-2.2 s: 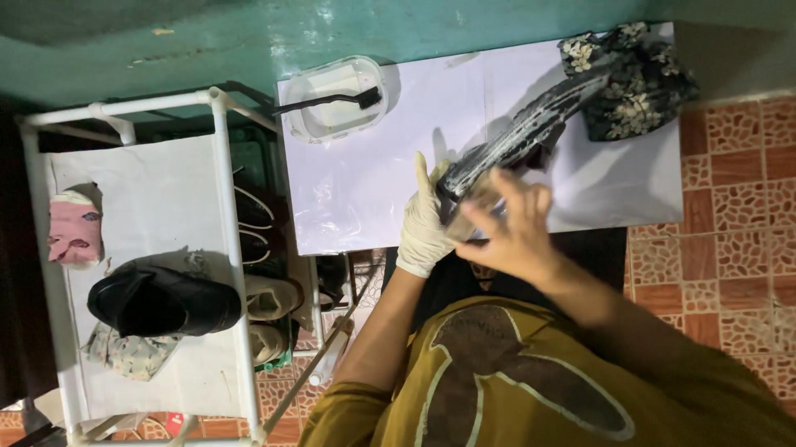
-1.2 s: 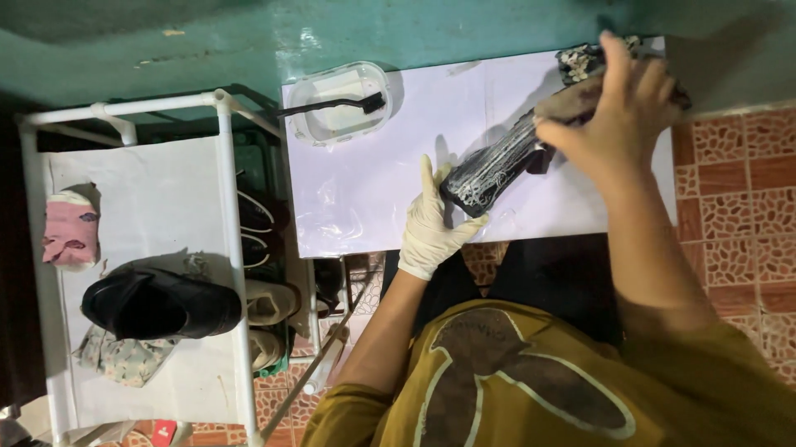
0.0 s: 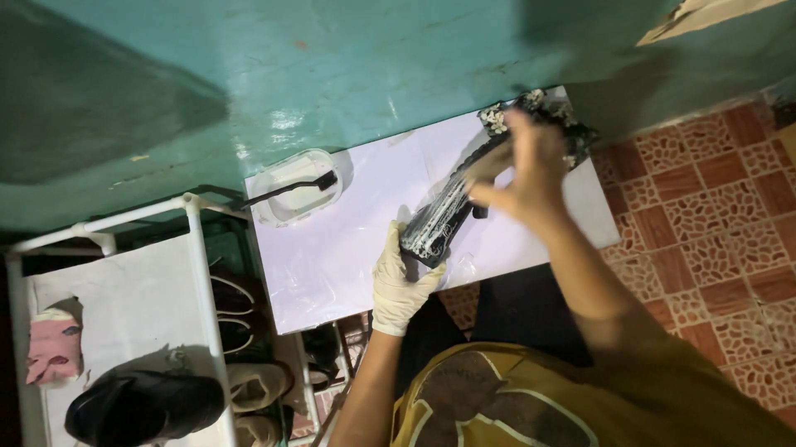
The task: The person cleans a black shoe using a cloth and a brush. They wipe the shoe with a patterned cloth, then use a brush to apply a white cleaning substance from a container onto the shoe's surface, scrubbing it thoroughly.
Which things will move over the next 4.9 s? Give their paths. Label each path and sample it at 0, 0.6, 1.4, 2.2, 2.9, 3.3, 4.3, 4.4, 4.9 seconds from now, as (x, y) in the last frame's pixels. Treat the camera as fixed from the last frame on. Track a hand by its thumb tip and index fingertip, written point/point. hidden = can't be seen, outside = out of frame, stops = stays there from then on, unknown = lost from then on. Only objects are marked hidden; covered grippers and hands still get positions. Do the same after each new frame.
wooden scrubbing brush: (494, 161) (493, 167) (513, 157) (502, 148) (491, 147) (485, 154) (468, 178) (514, 140) (533, 127)
left hand: (449, 266)/(396, 218) (450, 256)/(404, 217) (445, 264)/(406, 225) (437, 265)/(396, 231) stops
right hand: (476, 187)/(511, 113) (476, 190)/(513, 124) (492, 177)/(533, 109) (471, 175)/(504, 107) (470, 170)/(505, 102) (462, 168)/(507, 95) (455, 201)/(479, 132) (485, 159)/(527, 95) (524, 130)/(574, 72)

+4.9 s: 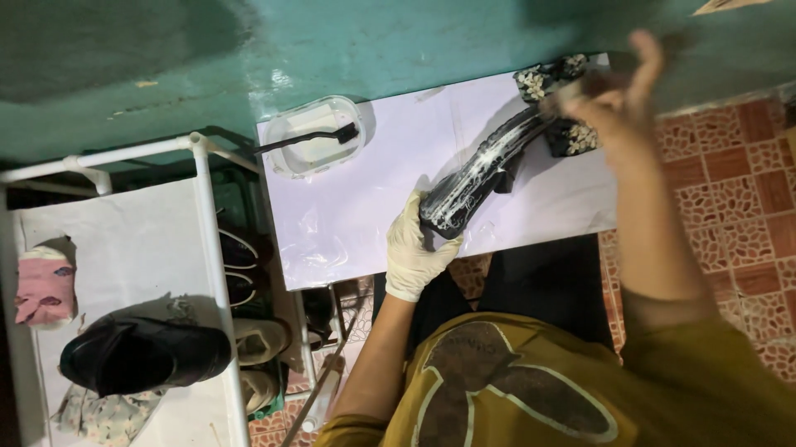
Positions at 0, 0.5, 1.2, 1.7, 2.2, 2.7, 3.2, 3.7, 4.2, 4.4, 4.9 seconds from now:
black shoe covered in white foam: (485, 170) (485, 173) (485, 169) (484, 169) (481, 170) (497, 149) (491, 159) (490, 161) stops
wooden scrubbing brush: (582, 92) (585, 100) (551, 116) (558, 109) (562, 112) (471, 179) (461, 210) (509, 177) (501, 194) (578, 117) (521, 168)
left hand: (461, 233)/(419, 186) (461, 235)/(420, 189) (463, 232)/(426, 181) (465, 230)/(425, 179) (467, 234)/(423, 184) (464, 234)/(392, 184) (451, 229)/(397, 181) (467, 235)/(417, 177) (476, 233)/(431, 180) (469, 232)/(434, 181) (476, 231)/(437, 177)
right hand: (573, 94)/(637, 34) (559, 110)/(612, 57) (525, 132)/(583, 58) (534, 129)/(588, 57) (524, 142)/(583, 84) (442, 204)/(462, 150) (444, 235)/(451, 180) (478, 209)/(498, 165) (485, 220)/(514, 170) (547, 145)/(613, 88) (502, 193)/(548, 139)

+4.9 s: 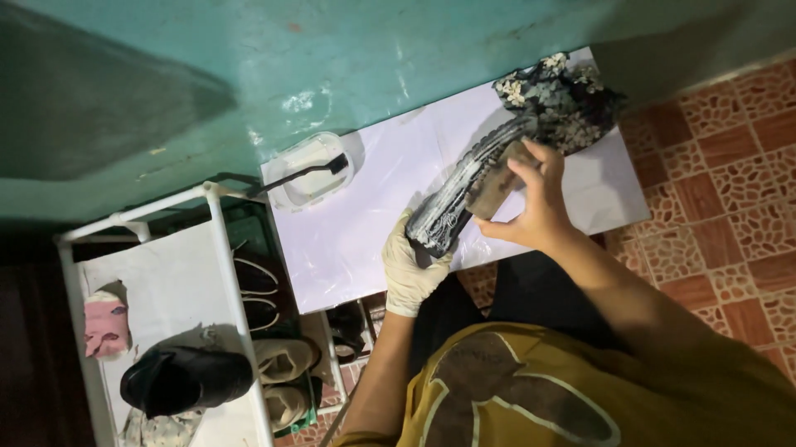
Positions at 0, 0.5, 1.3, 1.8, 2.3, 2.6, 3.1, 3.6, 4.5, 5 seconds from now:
wooden scrubbing brush: (500, 180) (558, 125) (520, 134) (500, 158) (526, 127) (518, 130) (558, 121) (521, 143) (482, 187) (496, 175)
left hand: (460, 247)/(414, 200) (447, 255)/(406, 211) (448, 247)/(408, 212) (446, 255)/(415, 213) (447, 250)/(413, 210) (447, 252)/(411, 211) (447, 250)/(410, 216) (447, 252)/(412, 213) stops
right hand: (487, 206)/(521, 150) (520, 148)/(587, 89) (501, 153)/(537, 80) (490, 174)/(529, 93) (498, 145)/(542, 74) (495, 150)/(539, 73) (527, 135)/(579, 77) (500, 158)/(558, 81) (459, 216)/(475, 189) (473, 199)/(490, 177)

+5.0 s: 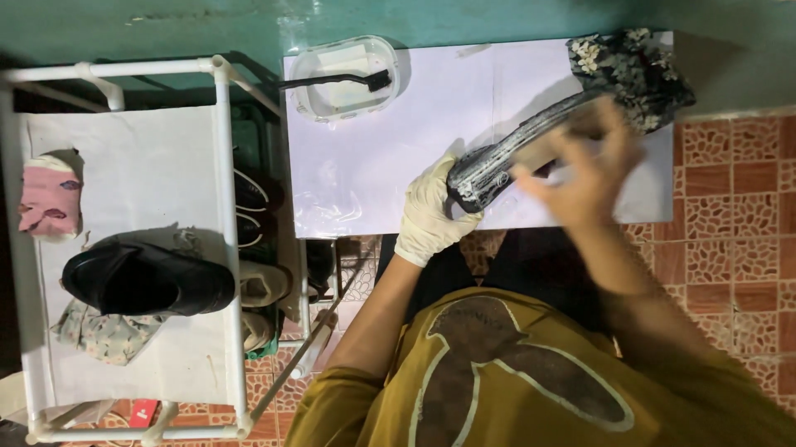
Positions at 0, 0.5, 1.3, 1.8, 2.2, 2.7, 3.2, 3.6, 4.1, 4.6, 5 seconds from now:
black shoe covered in white foam: (517, 149) (521, 147) (521, 145) (527, 144) (528, 145) (500, 153) (492, 156) (491, 157) (501, 160) stops
wooden scrubbing brush: (557, 137) (585, 125) (586, 128) (654, 98) (644, 98) (633, 122) (606, 133) (602, 128) (595, 114) (607, 107) (591, 104)
left hand: (482, 202)/(458, 156) (482, 201)/(453, 154) (493, 207)/(462, 152) (498, 207)/(471, 150) (502, 205)/(469, 148) (458, 216)/(427, 159) (464, 213)/(418, 155) (461, 210)/(425, 155) (471, 210)/(438, 162) (468, 206)/(429, 166) (475, 209)/(430, 164)
right hand: (520, 158)/(552, 138) (544, 151)/(586, 125) (547, 148)/(619, 99) (674, 89)/(705, 83) (667, 95)/(683, 84) (648, 121)/(672, 104) (606, 137)/(666, 110) (578, 139)/(649, 103) (563, 137)/(648, 76) (589, 113)/(650, 60) (561, 126)/(638, 56)

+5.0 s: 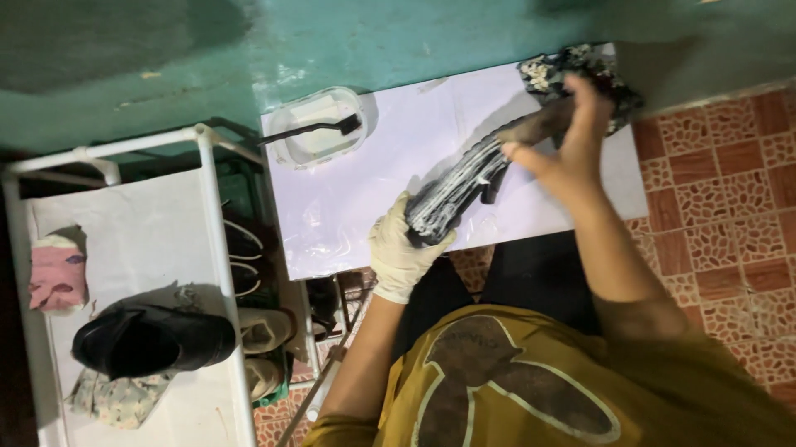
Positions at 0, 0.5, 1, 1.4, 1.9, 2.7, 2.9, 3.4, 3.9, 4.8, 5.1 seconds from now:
black shoe covered in white foam: (471, 178) (472, 180) (471, 185) (473, 169) (487, 158) (478, 161) (476, 167) (484, 158) (480, 158) (481, 163) (468, 166)
wooden scrubbing brush: (537, 124) (507, 140) (498, 160) (442, 198) (441, 190) (438, 176) (457, 164) (424, 196) (446, 195) (527, 147) (490, 183)
left hand: (454, 232)/(405, 195) (465, 233)/(411, 191) (460, 237)/(411, 195) (462, 235)/(410, 192) (443, 226)/(399, 187) (452, 232)/(382, 191) (457, 243)/(378, 190) (460, 241)/(382, 183) (456, 244)/(388, 183) (457, 242)/(393, 183) (454, 237)/(396, 188)
right hand: (514, 147)/(570, 77) (481, 172)/(513, 86) (471, 187)/(495, 103) (418, 221)/(436, 154) (411, 216)/(426, 160) (411, 195)/(436, 139) (426, 191)/(453, 130) (399, 218)/(407, 159) (422, 218)/(435, 164) (502, 176)/(543, 114) (471, 208)/(510, 156)

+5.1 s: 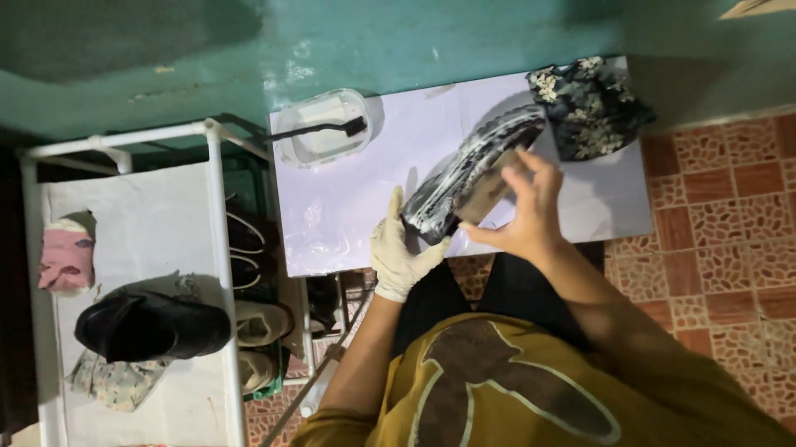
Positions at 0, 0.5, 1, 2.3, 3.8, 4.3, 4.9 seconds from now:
black shoe covered in white foam: (470, 171) (465, 179) (468, 179) (477, 186) (479, 196) (488, 196) (487, 195)
wooden scrubbing brush: (490, 189) (550, 132) (549, 136) (622, 114) (589, 143) (603, 130) (570, 140)
left hand: (452, 241)/(397, 189) (447, 238)/(405, 190) (441, 238)/(402, 195) (444, 242)/(408, 198) (455, 248)/(419, 207) (461, 253)/(427, 202) (463, 254)/(427, 201)
right hand: (470, 213)/(511, 163) (515, 162)/(585, 102) (523, 159)/(599, 96) (626, 115)/(692, 73) (560, 152)/(627, 103) (569, 141)/(656, 90) (542, 163)/(621, 106)

